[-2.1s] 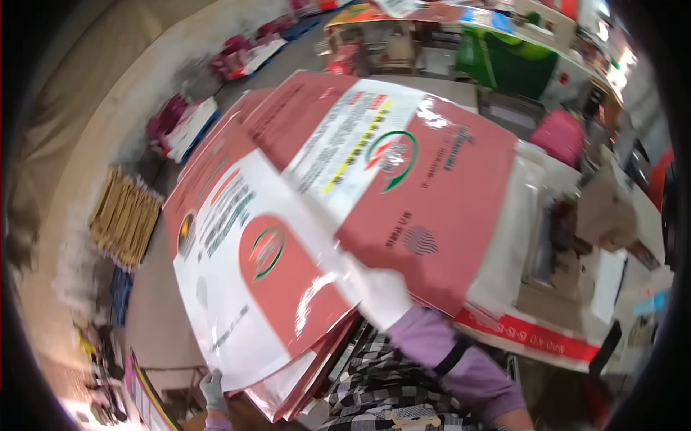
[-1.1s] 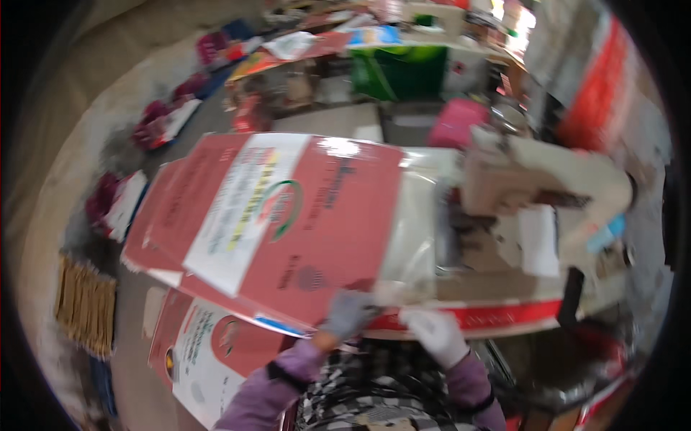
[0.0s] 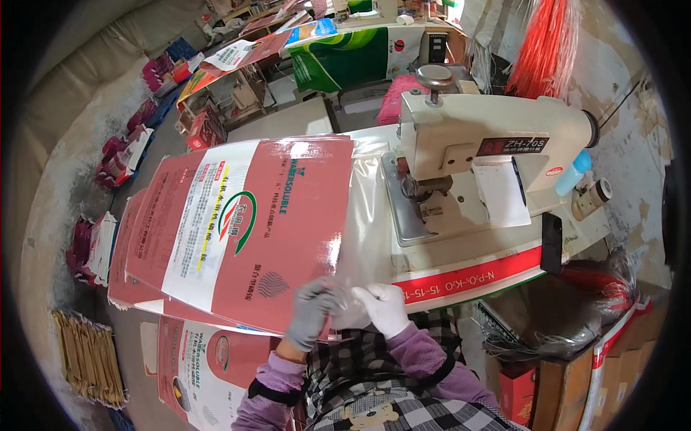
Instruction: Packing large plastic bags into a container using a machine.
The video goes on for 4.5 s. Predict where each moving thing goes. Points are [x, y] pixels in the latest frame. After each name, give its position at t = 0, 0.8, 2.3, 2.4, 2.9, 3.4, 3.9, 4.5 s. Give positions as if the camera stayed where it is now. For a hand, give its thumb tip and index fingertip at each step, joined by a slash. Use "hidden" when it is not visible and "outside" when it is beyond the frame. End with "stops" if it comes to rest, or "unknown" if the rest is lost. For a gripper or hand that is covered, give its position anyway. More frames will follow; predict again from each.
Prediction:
red and white printed plastic bag: [238, 226] [237, 230] [270, 246] [314, 245] [333, 264] [318, 153] [300, 135] [273, 216]
left hand: [333, 297]/[337, 290] [310, 293]/[312, 304] [248, 145]/[251, 138] [341, 172]/[351, 155] [374, 203]/[372, 194] [267, 204]/[266, 203] [359, 165]/[374, 147] [369, 298]/[377, 296]
right hand: [359, 292]/[371, 302] [312, 332]/[309, 314] [392, 300]/[391, 282] [437, 320]/[436, 306] [437, 359]/[433, 349] [415, 250]/[412, 233] [381, 275]/[374, 266] [390, 259]/[373, 258]

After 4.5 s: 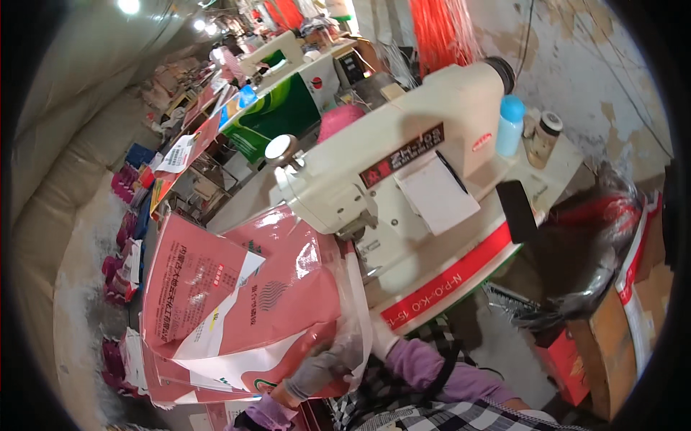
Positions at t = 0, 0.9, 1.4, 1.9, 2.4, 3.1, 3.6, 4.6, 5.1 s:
red and white printed plastic bag: [248, 302] [299, 343] [304, 306] [269, 294] [271, 312] [286, 272] [250, 306] [229, 297] [214, 345]
left hand: [343, 347]/[351, 343] [383, 417]/[366, 394] [343, 347]/[348, 330] [381, 384]/[377, 370] [377, 358]/[380, 355] [298, 323]/[304, 319] [185, 288]/[172, 242] [179, 360]/[182, 361] outside
right hand: [360, 303]/[345, 307] [387, 376]/[384, 350] [384, 365]/[388, 327] [361, 289]/[362, 282] [381, 352]/[367, 352] [377, 318]/[374, 280] [374, 305]/[368, 278] [316, 357]/[317, 356] [318, 355]/[314, 353]

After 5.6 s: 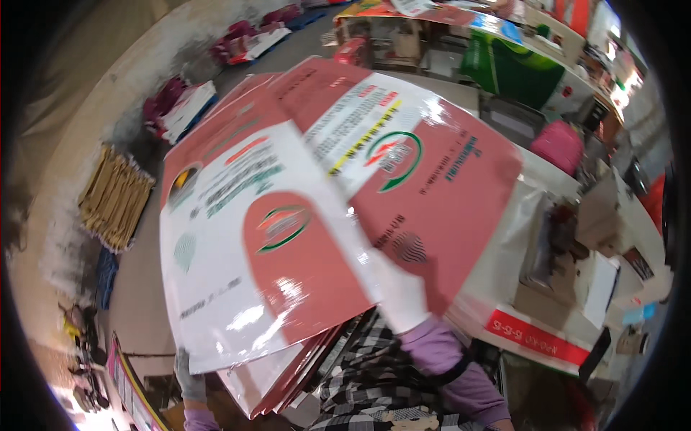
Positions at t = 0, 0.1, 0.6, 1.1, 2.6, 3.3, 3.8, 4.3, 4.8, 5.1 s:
red and white printed plastic bag: [254, 237] [216, 271] [289, 305] stops
red and white printed plastic bag: [394, 172] [394, 172] [394, 172] [389, 168] [398, 171] [386, 202] [353, 213] [443, 232] [463, 259] [473, 211]
left hand: [185, 355]/[190, 346] [194, 386]/[199, 376] [245, 368]/[230, 359] [467, 290]/[464, 284] [432, 279]/[426, 281] [290, 320]/[297, 306] [242, 299]/[243, 281] [516, 187]/[524, 182] [522, 229]/[526, 233] [517, 246]/[530, 235]
right hand: [380, 277]/[375, 255] [339, 294]/[326, 272] [374, 301]/[375, 288] [503, 312]/[494, 312] [422, 313]/[428, 289] [536, 263]/[560, 256] [486, 248]/[489, 223] [492, 365]/[496, 356] [475, 400]/[477, 391] [504, 349]/[509, 333]

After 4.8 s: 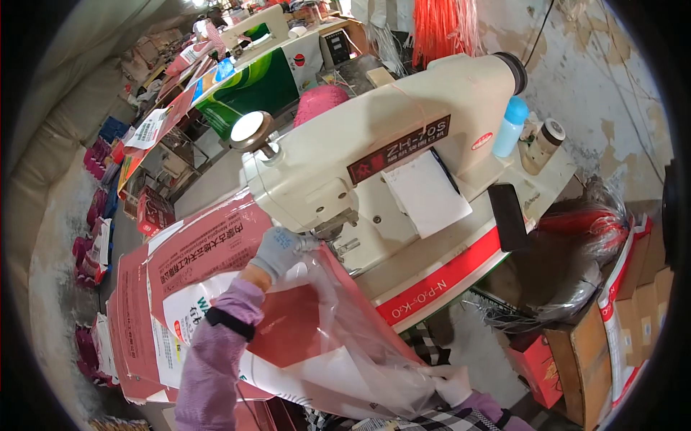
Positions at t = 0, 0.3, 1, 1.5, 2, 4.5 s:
red and white printed plastic bag: [286, 318] [251, 286] [240, 374] [261, 345] [226, 298] [181, 358]
left hand: [303, 249]/[312, 245] [298, 276]/[300, 255] [351, 397]/[351, 394] [345, 403]/[340, 395] [352, 369]/[344, 361] outside
right hand: [427, 376]/[423, 367] [382, 340]/[373, 326] [340, 338]/[331, 315] [354, 369]/[360, 330] [331, 273]/[335, 252] [276, 384]/[268, 372]

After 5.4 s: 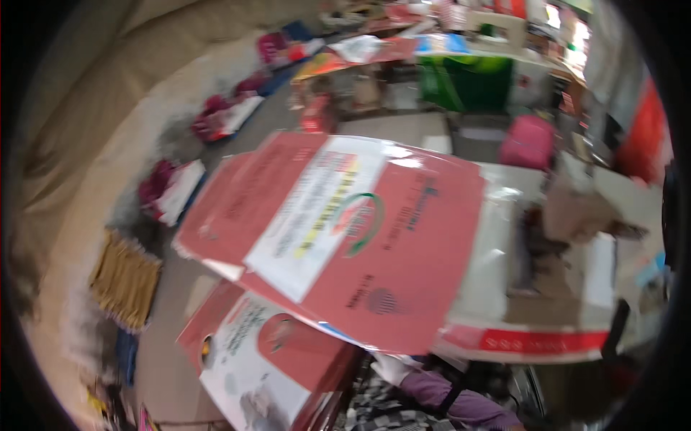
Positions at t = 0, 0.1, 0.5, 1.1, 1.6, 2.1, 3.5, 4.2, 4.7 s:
red and white printed plastic bag: [265, 361] [284, 369] stops
red and white printed plastic bag: [345, 232] [345, 232] [352, 226] [357, 224] [351, 230] [341, 255] [429, 282] [433, 177] [415, 236]
left hand: [265, 400]/[264, 396] [349, 370]/[340, 351] [449, 308]/[449, 310] [418, 296]/[421, 295] [415, 306]/[404, 320] [308, 383]/[307, 376] [494, 230]/[493, 228] [440, 232]/[440, 226] [455, 369]/[454, 369]
right hand: [370, 363]/[370, 352] [370, 378]/[367, 368] [489, 317]/[483, 320] [455, 320]/[465, 309] [414, 345]/[410, 332] [481, 264]/[492, 246] [493, 399]/[500, 385] [500, 301]/[502, 284] [484, 317]/[468, 304]

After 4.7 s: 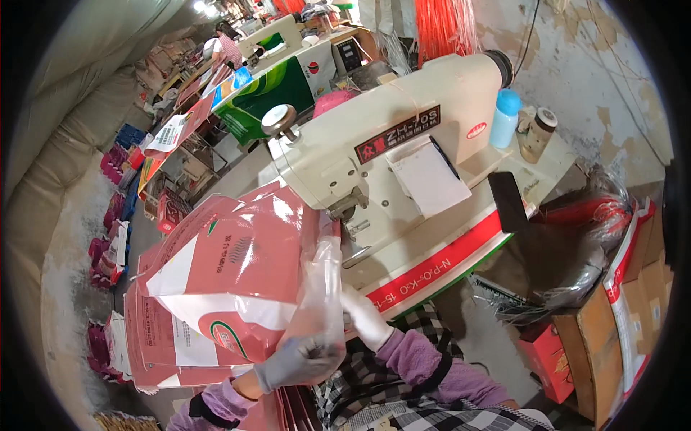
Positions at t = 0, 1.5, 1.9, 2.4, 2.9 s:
left hand: [329, 353]/[333, 353] [360, 344]/[348, 330] [328, 346]/[314, 331] [337, 341]/[339, 345] [354, 344]/[347, 344]
right hand: [336, 297]/[323, 294] [356, 342]/[348, 323] [366, 341]/[358, 326] [366, 340]/[358, 326] [371, 338]/[363, 324]

